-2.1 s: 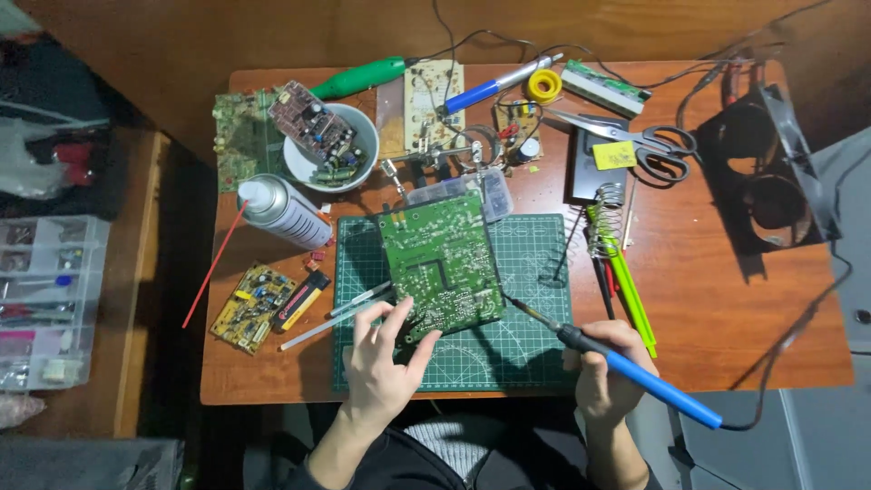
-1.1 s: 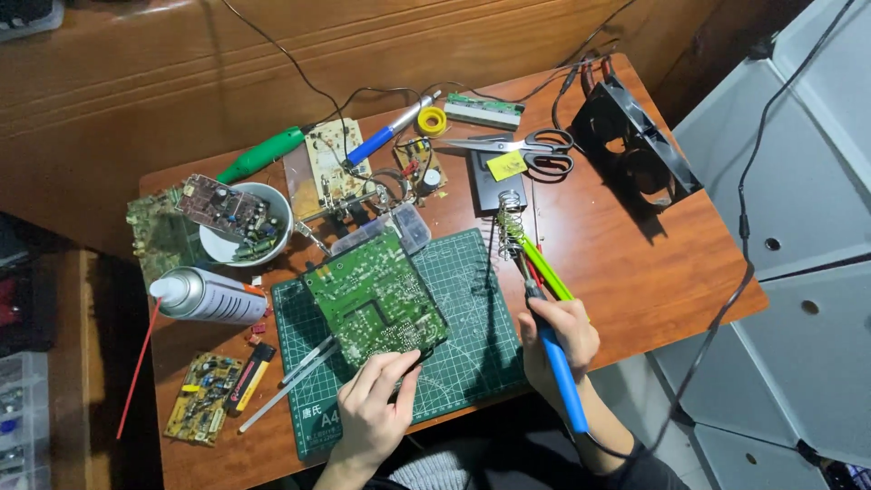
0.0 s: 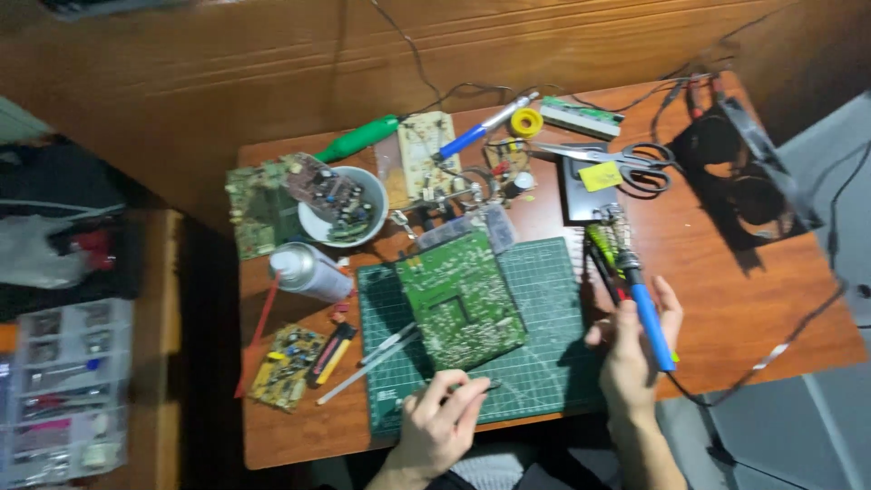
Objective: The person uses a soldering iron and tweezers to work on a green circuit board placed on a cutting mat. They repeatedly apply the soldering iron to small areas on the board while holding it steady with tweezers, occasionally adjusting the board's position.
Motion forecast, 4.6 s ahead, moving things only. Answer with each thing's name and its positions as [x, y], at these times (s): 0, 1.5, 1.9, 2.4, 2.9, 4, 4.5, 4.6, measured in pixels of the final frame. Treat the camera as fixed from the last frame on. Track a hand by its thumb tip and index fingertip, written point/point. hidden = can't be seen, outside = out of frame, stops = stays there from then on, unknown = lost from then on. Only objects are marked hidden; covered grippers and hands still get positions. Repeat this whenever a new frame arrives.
silver craft knife: [365, 369] [393, 355] [368, 375] [445, 401] [546, 376] [580, 441] stops
silver tweezers: [386, 344] hidden [391, 352] [464, 386] [500, 382] [413, 430] stops
thin black wire: [487, 388] [411, 395] [411, 395] [411, 395] [411, 395] [417, 398] stops
left hand: [482, 393]/[485, 383] [394, 357]/[391, 356] [364, 375]/[366, 377] [434, 404]/[441, 402] [473, 394]/[487, 386] [503, 377]/[502, 378] stops
right hand: [630, 302]/[655, 282] [539, 362]/[531, 361] [537, 363]/[529, 363] [468, 424]/[469, 389] [550, 376]/[547, 367] [543, 400]/[530, 395] [547, 397]/[539, 397] [546, 399]/[550, 410]

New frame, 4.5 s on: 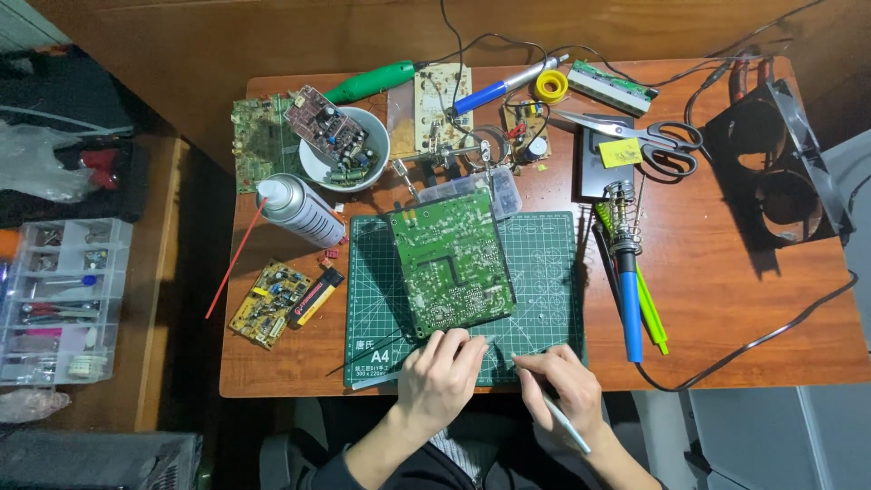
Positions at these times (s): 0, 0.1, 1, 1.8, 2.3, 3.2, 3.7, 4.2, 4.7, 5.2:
silver craft knife: [554, 408] [552, 407] [539, 402] [533, 398] [524, 400] [567, 385] [557, 360] [568, 371] [532, 402] [518, 407]
right hand: [523, 366]/[516, 364] [523, 367]/[525, 378] [518, 367]/[528, 398] [516, 361]/[529, 389] [510, 359]/[525, 389] [545, 349]/[553, 359] [539, 335]/[546, 336] [542, 344]/[553, 342] [510, 366]/[524, 385] [498, 376]/[509, 388]

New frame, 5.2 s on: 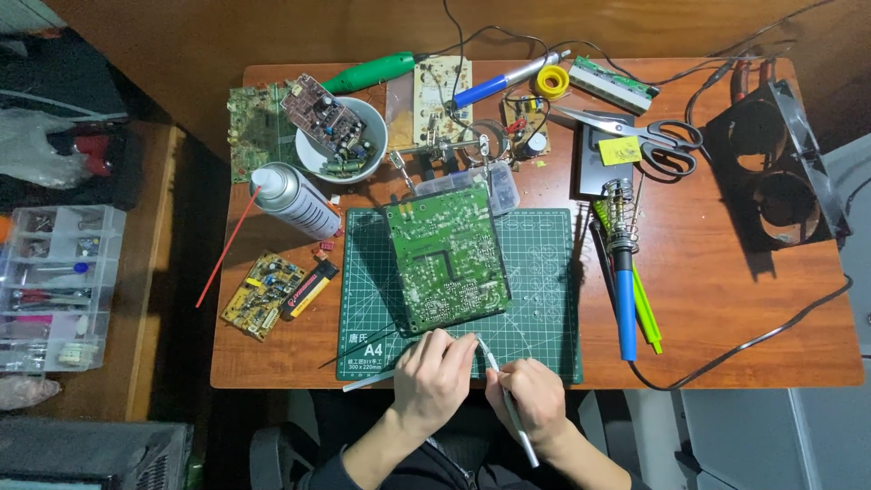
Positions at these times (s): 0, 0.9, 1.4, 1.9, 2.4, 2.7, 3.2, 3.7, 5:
silver craft knife: [510, 404] [508, 401] [504, 397] [521, 399] [522, 403] [519, 402] [541, 401] [541, 382] [520, 404]
right hand: [491, 373]/[501, 385] [487, 366]/[504, 387] [485, 360]/[502, 383] [496, 364]/[511, 378] [499, 367]/[512, 380] [497, 366]/[511, 383] [516, 359]/[533, 382] [523, 347]/[536, 361] [497, 366]/[512, 382]

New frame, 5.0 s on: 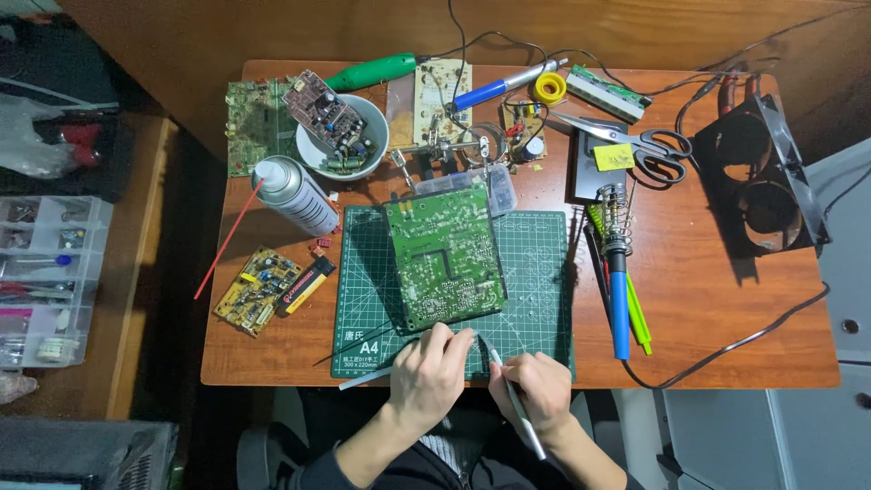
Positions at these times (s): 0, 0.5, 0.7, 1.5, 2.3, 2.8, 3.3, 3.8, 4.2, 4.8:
silver craft knife: [516, 402] [509, 398] [507, 398] [505, 400] [500, 392] [524, 399] [520, 394] [518, 393] [553, 380] [545, 390]
left hand: [471, 336]/[468, 335] [471, 336]/[467, 335] [473, 338]/[468, 334] [474, 339]/[466, 335] [472, 343]/[470, 334] [472, 337]/[466, 339] [465, 339]/[467, 333] [453, 345]/[458, 339] [479, 333]/[476, 333] [474, 333]/[473, 330]
right hand: [493, 364]/[508, 380] [490, 365]/[501, 375] [487, 364]/[501, 378] [486, 365]/[499, 381] [483, 352]/[498, 373] [499, 361]/[513, 376] [496, 362]/[512, 374] [493, 361]/[506, 371] [530, 344]/[545, 361] [519, 354]/[539, 371]

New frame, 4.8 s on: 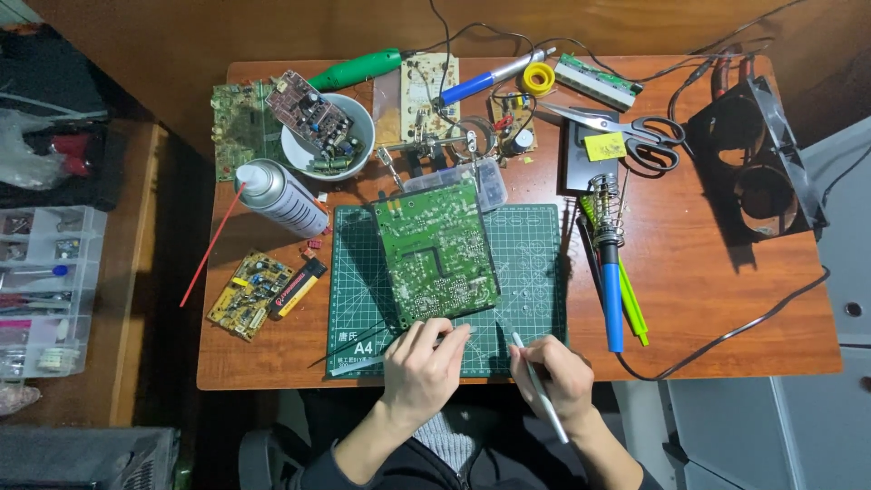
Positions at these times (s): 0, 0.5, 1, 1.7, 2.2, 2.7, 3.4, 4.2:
silver craft knife: [539, 385] [529, 395] [535, 384] [524, 396] [503, 398] stops
right hand: [512, 350]/[532, 366] [501, 355]/[519, 373] [513, 347]/[529, 362] [496, 357]/[513, 378] [480, 365]/[494, 378] stops

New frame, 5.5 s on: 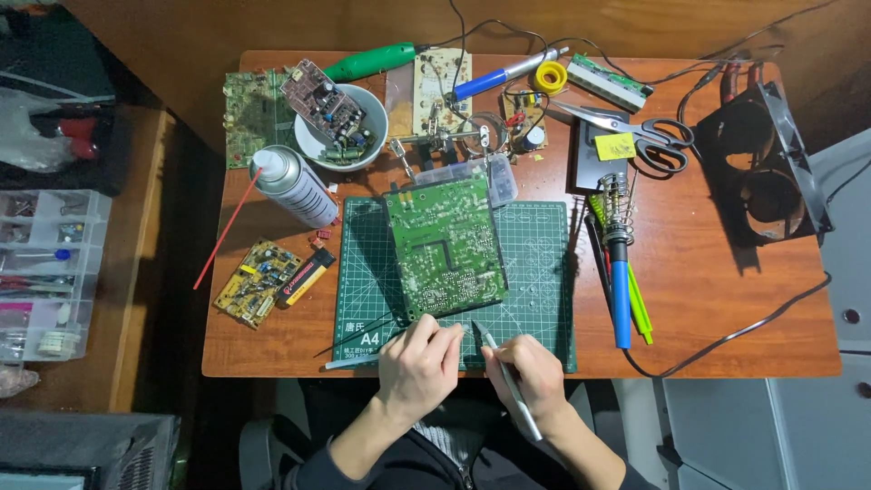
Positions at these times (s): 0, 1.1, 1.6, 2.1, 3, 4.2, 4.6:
right hand: [485, 352]/[499, 362] [485, 353]/[501, 365] [484, 351]/[499, 363] [483, 349]/[496, 360] [485, 351]/[498, 362] [498, 356]/[514, 374] [486, 358]/[501, 374]

